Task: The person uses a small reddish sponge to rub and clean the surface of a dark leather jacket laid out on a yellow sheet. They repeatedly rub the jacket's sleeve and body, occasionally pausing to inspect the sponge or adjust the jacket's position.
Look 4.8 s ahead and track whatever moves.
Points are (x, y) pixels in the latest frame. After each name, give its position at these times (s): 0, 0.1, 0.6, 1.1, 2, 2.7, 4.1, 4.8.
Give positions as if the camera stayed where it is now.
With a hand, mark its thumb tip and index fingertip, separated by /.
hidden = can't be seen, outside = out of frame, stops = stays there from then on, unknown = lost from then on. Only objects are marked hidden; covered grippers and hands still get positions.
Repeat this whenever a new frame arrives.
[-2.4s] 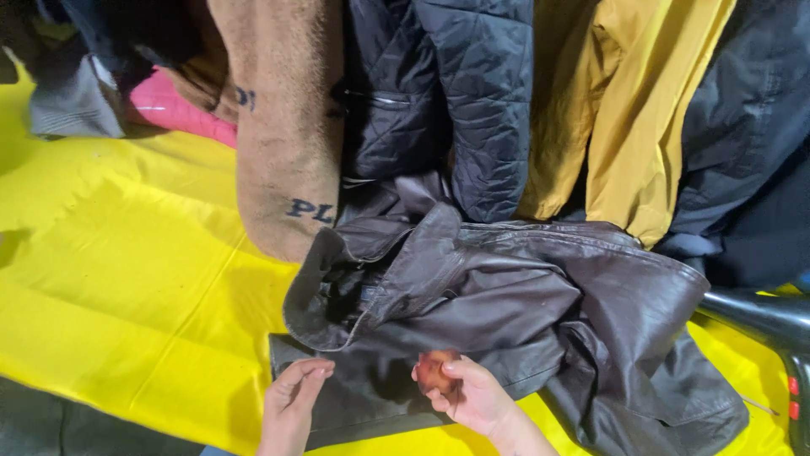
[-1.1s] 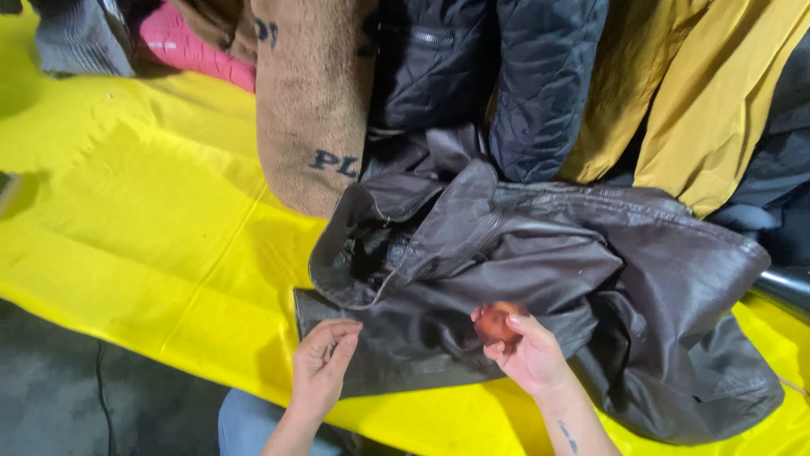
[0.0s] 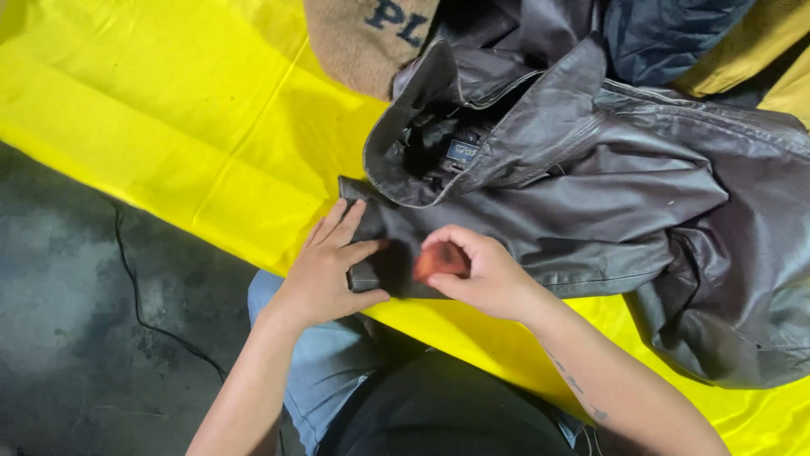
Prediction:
small reddish sponge: (439, 261) (422, 262) (381, 261) (386, 254) (369, 275) (395, 276) (355, 272) (368, 283)
left hand: (388, 297)/(381, 255) (381, 293)/(369, 257) (364, 291)/(358, 268) stops
right hand: (430, 281)/(423, 247) (411, 281)/(407, 247) (370, 277)/(366, 252) (374, 277)/(371, 256) (367, 287)/(361, 269) (393, 285)/(385, 268) (354, 289)/(348, 263) (369, 297)/(360, 269)

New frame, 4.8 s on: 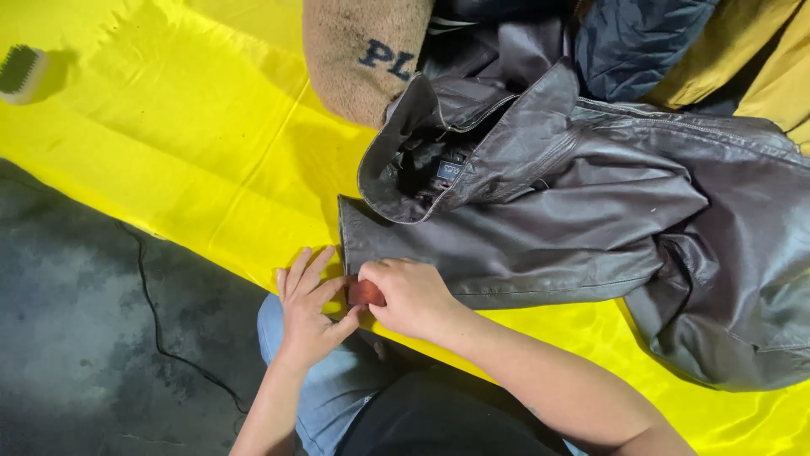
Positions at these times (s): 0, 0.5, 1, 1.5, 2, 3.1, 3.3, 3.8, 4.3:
small reddish sponge: (366, 293) (371, 293) (412, 264) (411, 286) (406, 296) (424, 283) (397, 280) (362, 285) (351, 285)
left hand: (359, 303)/(355, 282) (358, 303)/(352, 283) (370, 301)/(364, 282) (377, 300)/(374, 283) (376, 304)/(373, 283) (367, 299)/(359, 279) (360, 305)/(351, 277) stops
right hand: (367, 305)/(359, 280) (374, 301)/(366, 277) (400, 285)/(399, 248) (410, 299)/(407, 281) (407, 307)/(403, 288) (420, 303)/(418, 257) (391, 294)/(385, 253) (358, 295)/(355, 282) (345, 298)/(343, 277)

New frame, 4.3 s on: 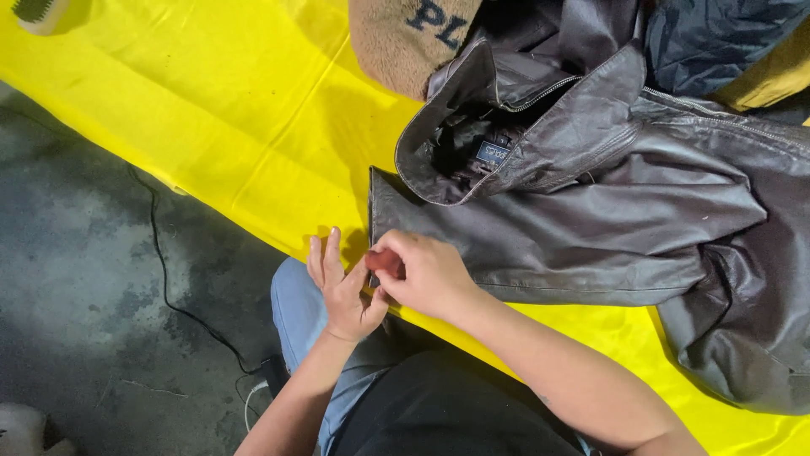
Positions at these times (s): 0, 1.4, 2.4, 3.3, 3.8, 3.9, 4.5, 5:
small reddish sponge: (383, 262) (414, 272) (438, 270) (421, 259) (416, 264) (399, 260) (381, 263) (570, 279)
right hand: (377, 275)/(375, 254) (413, 280)/(405, 268) (441, 283)/(435, 272) (419, 276)/(416, 258) (415, 280)/(410, 264) (396, 276)/(393, 257) (382, 274)/(380, 258) (554, 292)/(569, 262)

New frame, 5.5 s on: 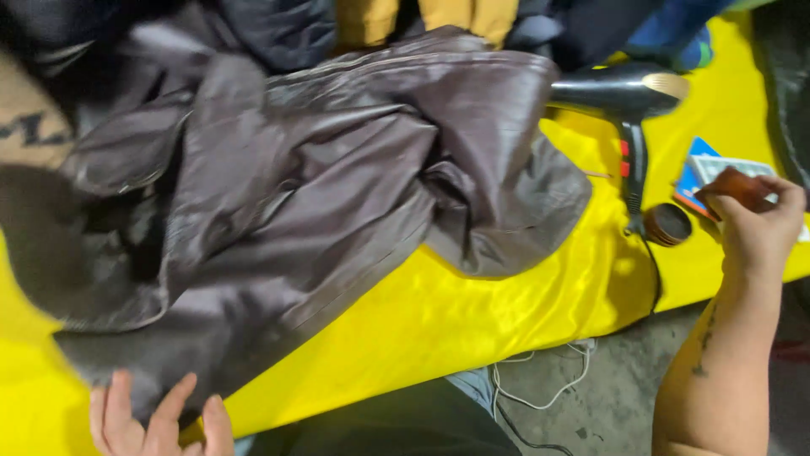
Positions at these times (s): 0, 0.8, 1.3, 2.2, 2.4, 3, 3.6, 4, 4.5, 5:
small reddish sponge: (737, 190) (668, 217) (562, 246) (243, 332) (236, 337) (245, 331) (254, 329) (277, 327) (262, 340) (255, 348)
left hand: (202, 395)/(184, 382) (239, 373)/(222, 368) (228, 380)/(219, 364) (232, 384)/(198, 346) (234, 389)/(201, 348) stops
right hand: (705, 193)/(749, 176) (678, 222)/(671, 220) unknown

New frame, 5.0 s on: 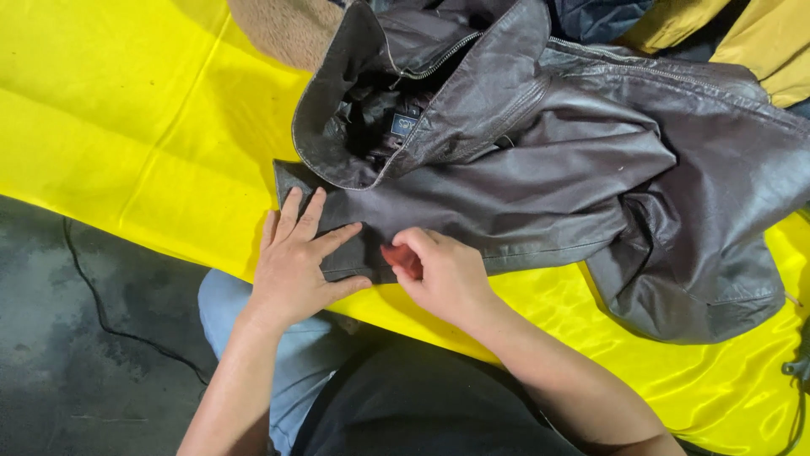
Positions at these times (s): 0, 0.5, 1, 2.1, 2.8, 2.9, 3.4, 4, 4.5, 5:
small reddish sponge: (401, 257) (415, 249) (467, 241) (457, 253) (456, 248) (439, 252) (460, 256) (492, 245) (462, 256) (457, 255)
left hand: (369, 280)/(359, 229) (367, 279)/(359, 229) (370, 281)/(360, 229) (412, 278)/(401, 232) stops
right hand: (398, 269)/(395, 245) (410, 262)/(411, 230) (453, 256)/(457, 220) (449, 266)/(450, 237) (444, 261)/(448, 234) (427, 265)/(433, 235) (449, 268)/(453, 244) (471, 257)/(483, 230) (451, 267)/(456, 241) (449, 267)/(454, 238)

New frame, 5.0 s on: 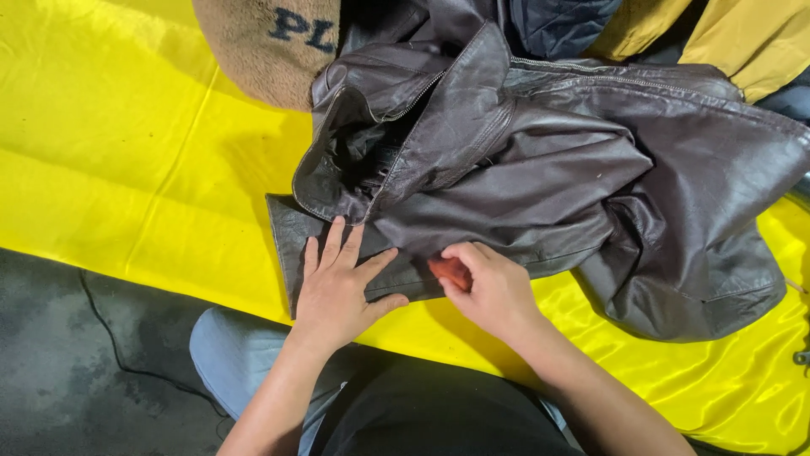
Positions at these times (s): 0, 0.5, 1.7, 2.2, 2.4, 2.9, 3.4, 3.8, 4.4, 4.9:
small reddish sponge: (449, 271) (437, 269) outside outside (786, 314) (701, 257) (536, 261) (514, 263) (438, 272) (441, 268)
left hand: (406, 300)/(393, 255) (407, 300)/(392, 253) (395, 298)/(387, 251) (403, 296)/(392, 252) (405, 297)/(394, 254) (401, 299)/(390, 254) (405, 299)/(392, 253) (402, 297)/(393, 257) (414, 295)/(411, 264) (398, 297)/(379, 253)
right hand: (443, 284)/(444, 255) (433, 283)/(432, 255) outside unknown

